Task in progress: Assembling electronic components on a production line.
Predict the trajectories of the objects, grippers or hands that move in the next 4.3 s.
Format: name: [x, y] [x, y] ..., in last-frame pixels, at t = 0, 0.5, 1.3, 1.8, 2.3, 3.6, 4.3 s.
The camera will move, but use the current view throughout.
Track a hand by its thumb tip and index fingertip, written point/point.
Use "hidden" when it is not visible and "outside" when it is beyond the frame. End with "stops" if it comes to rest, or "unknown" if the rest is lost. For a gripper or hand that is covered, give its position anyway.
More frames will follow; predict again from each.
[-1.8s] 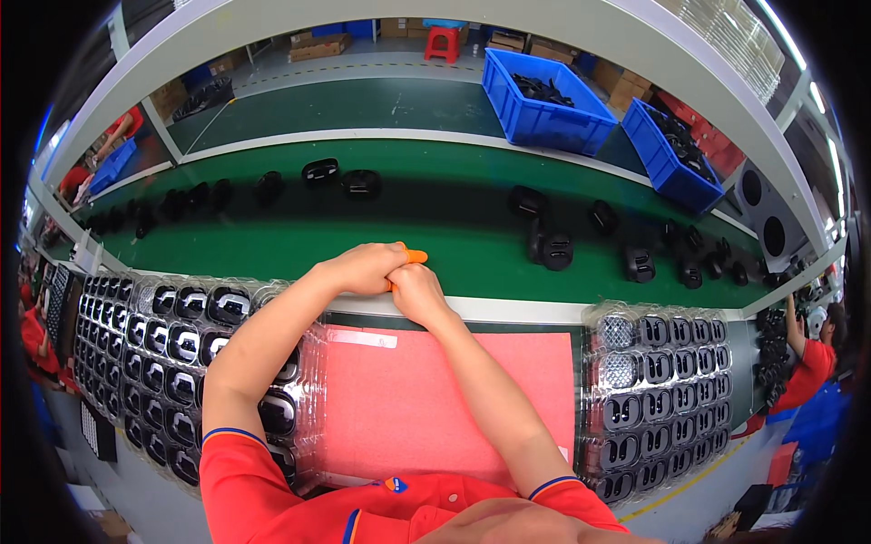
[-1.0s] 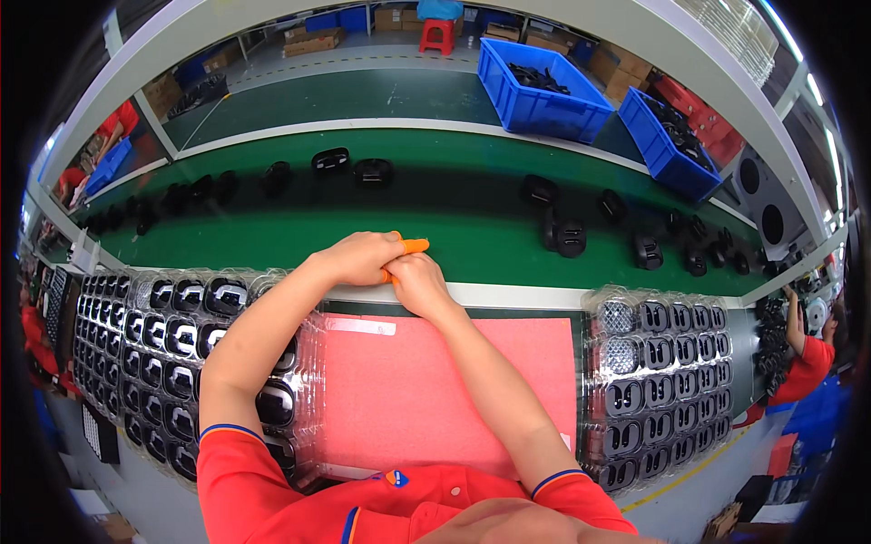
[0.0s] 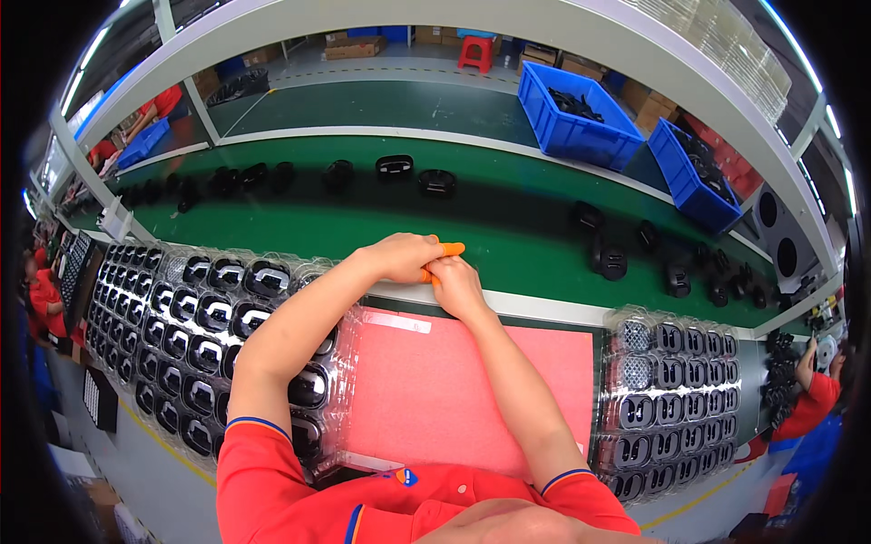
glossy black case lid: [393, 166] [393, 166] [393, 166] [393, 166] [393, 166] [464, 211] [475, 230]
black earbud case base: [668, 337] [668, 337] [668, 337] [668, 337] [668, 337] [490, 227] [488, 241]
left hand: [428, 276]/[439, 262] [429, 274]/[443, 256] [427, 274]/[444, 254] [371, 211]/[375, 182] [411, 184]/[412, 149] [443, 192]/[443, 187] [480, 246]/[475, 212]
right hand: [438, 274]/[426, 269] [442, 273]/[435, 269] [447, 271]/[439, 266] [498, 269]/[488, 261] [692, 349]/[695, 334] [510, 225]/[508, 203] [492, 242]/[500, 215]

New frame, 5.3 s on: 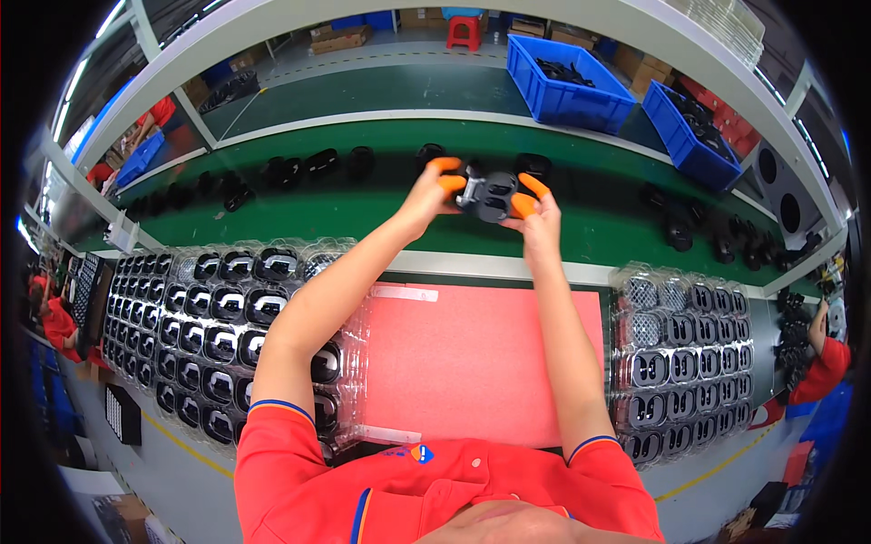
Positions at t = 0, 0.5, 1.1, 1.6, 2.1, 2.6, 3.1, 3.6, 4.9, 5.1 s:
glossy black case lid: [467, 189] [600, 212] stops
black earbud case base: [497, 197] [654, 237] stops
glossy black case lid: [321, 163] [321, 163] [356, 171] [387, 148] [458, 198] [461, 191] [608, 232] stops
black earbud case base: [679, 328] [681, 329] [685, 330] [616, 243] [472, 208] [470, 208] [533, 216] [572, 226] stops
glossy black case lid: hidden hidden hidden [315, 172] [315, 172] [315, 172] [315, 172] [358, 168] [377, 153] [423, 195]
black earbud case base: [649, 367] [649, 367] [649, 367] [649, 367] [649, 367] [649, 367] [649, 367] [649, 367] [569, 241] [482, 205]
left hand: [461, 183]/[463, 167] [347, 184]/[336, 161] [342, 190]/[335, 161] [392, 142]/[386, 135] [462, 203]/[447, 169] [460, 208]/[457, 171] [355, 180]/[346, 158] [350, 193]/[345, 163] [389, 131]/[398, 126] [424, 169]/[443, 163]
right hand: [522, 205]/[523, 179] [623, 215]/[623, 197] [684, 338]/[683, 295] [624, 234]/[618, 212] [486, 206]/[490, 180] [486, 209]/[495, 181] [550, 209]/[548, 191] [653, 261]/[651, 236] [583, 231]/[575, 211] [511, 202]/[498, 183]

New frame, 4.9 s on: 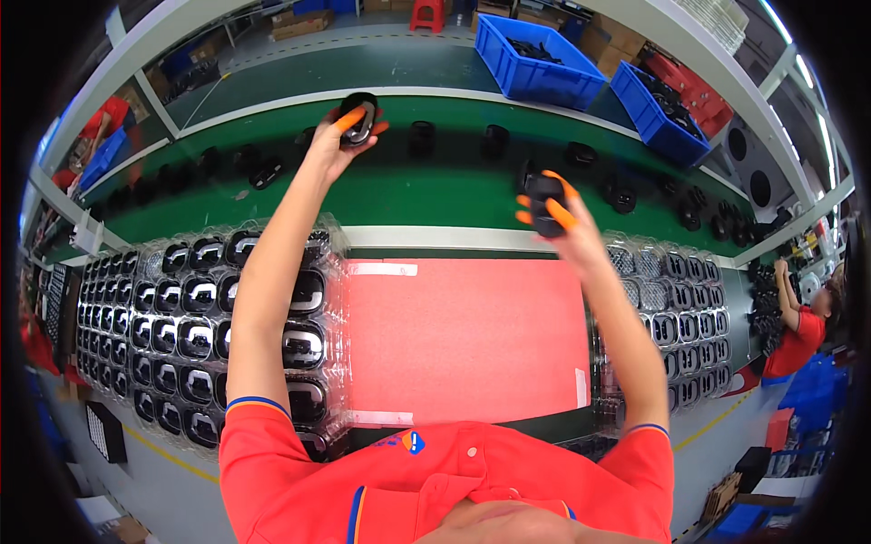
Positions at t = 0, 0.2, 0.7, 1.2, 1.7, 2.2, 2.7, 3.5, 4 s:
glossy black case lid: [357, 120] [410, 158] [423, 164] [435, 167] [518, 191] stops
black earbud case base: [547, 205] [458, 174] [437, 187] [459, 177] [537, 204] stops
glossy black case lid: [265, 173] [265, 173] [265, 173] [265, 173] [278, 153] [284, 143] [428, 187] [404, 182] [396, 183]
black earbud case base: [661, 327] [661, 327] [661, 327] [661, 327] [661, 327] [659, 323] [559, 226] [421, 196] [425, 186]
left hand: [355, 107]/[363, 103] [392, 143]/[410, 137] [438, 197]/[436, 155] [378, 150]/[376, 120] [299, 186]/[291, 153] [274, 122]/[280, 119] [403, 165]/[402, 157] [408, 182]/[397, 152] [308, 198]/[311, 169]
right hand: [556, 198]/[546, 179] [482, 172]/[468, 155] [446, 189]/[451, 163] [475, 177]/[474, 167] [544, 174]/[548, 158] [665, 328]/[663, 290] [561, 224]/[562, 196] [438, 194]/[432, 174] [443, 189]/[443, 168]

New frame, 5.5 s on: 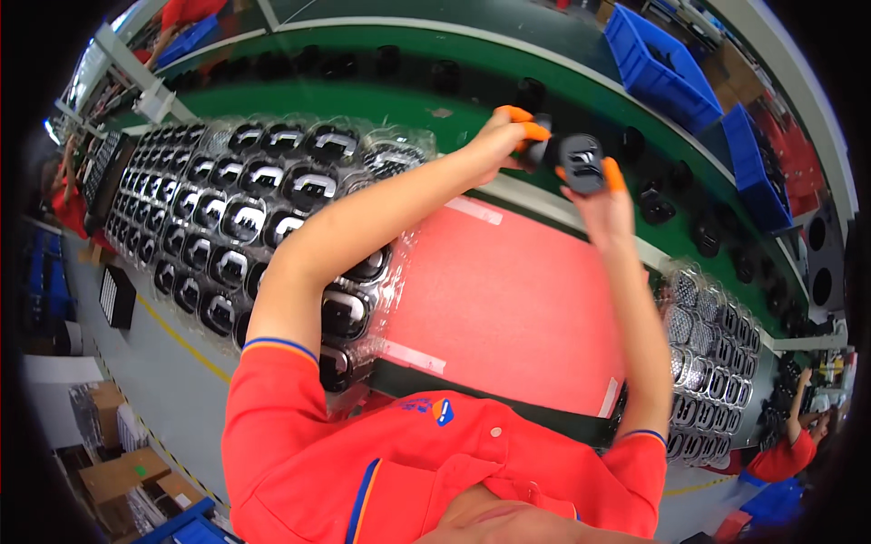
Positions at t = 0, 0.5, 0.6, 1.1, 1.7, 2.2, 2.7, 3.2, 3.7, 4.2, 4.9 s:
glossy black case lid: [536, 141] [540, 136] [541, 134] [560, 122] [530, 97] [524, 115] stops
black earbud case base: [581, 163] [542, 155] [541, 154] [546, 148] [539, 120] [545, 128] stops
glossy black case lid: [355, 62] [355, 62] [355, 62] [355, 62] hidden hidden [387, 72] [501, 68] [545, 133] [564, 130] [506, 99]
black earbud case base: [684, 409] [684, 409] [684, 409] [684, 409] [684, 409] [684, 409] [737, 368] [613, 146] [539, 153] [553, 152] [519, 117]
left hand: [543, 134]/[531, 120] [540, 156]/[521, 121] [540, 155]/[521, 119] [522, 122]/[521, 105] [492, 67]/[497, 76] [442, 84]/[437, 76] [386, 91]/[378, 56] [501, 77]/[499, 71] [534, 140]/[518, 116] [536, 159]/[535, 118] [476, 80]/[483, 83]
right hand: [610, 166]/[592, 157] [547, 162]/[561, 134] [546, 162]/[560, 133] [556, 154]/[558, 132] [720, 193]/[716, 174] [688, 422]/[708, 386] [731, 373]/[742, 365] [626, 151]/[616, 134] [551, 156]/[558, 130] [547, 157]/[560, 128] [582, 146]/[581, 133]

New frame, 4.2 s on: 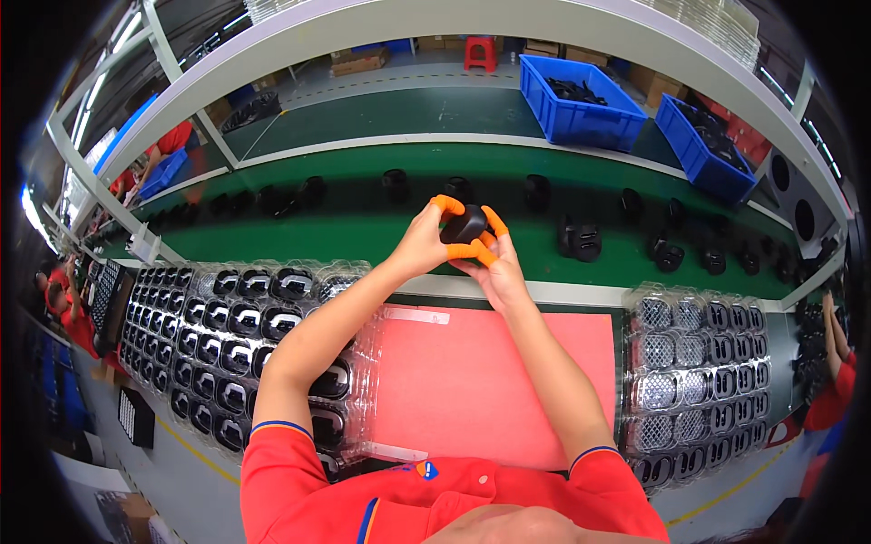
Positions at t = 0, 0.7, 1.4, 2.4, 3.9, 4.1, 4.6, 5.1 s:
glossy black case lid: [464, 224] [418, 209] [432, 214] [496, 215] stops
black earbud case base: [471, 242] [441, 217] [446, 220] hidden [517, 222] stops
left hand: [470, 249]/[458, 211] [402, 191]/[411, 190] [410, 203]/[405, 190] [376, 179]/[384, 173] [378, 181]/[383, 175] [390, 178]/[392, 172] [340, 203]/[331, 182] [346, 215]/[346, 177]
right hand: [477, 244]/[483, 211] [508, 221]/[505, 207] [479, 402]/[472, 378] [476, 380]/[497, 377] [379, 428]/[395, 420] [393, 467]/[396, 448] [408, 305]/[413, 306] [503, 257]/[490, 249]

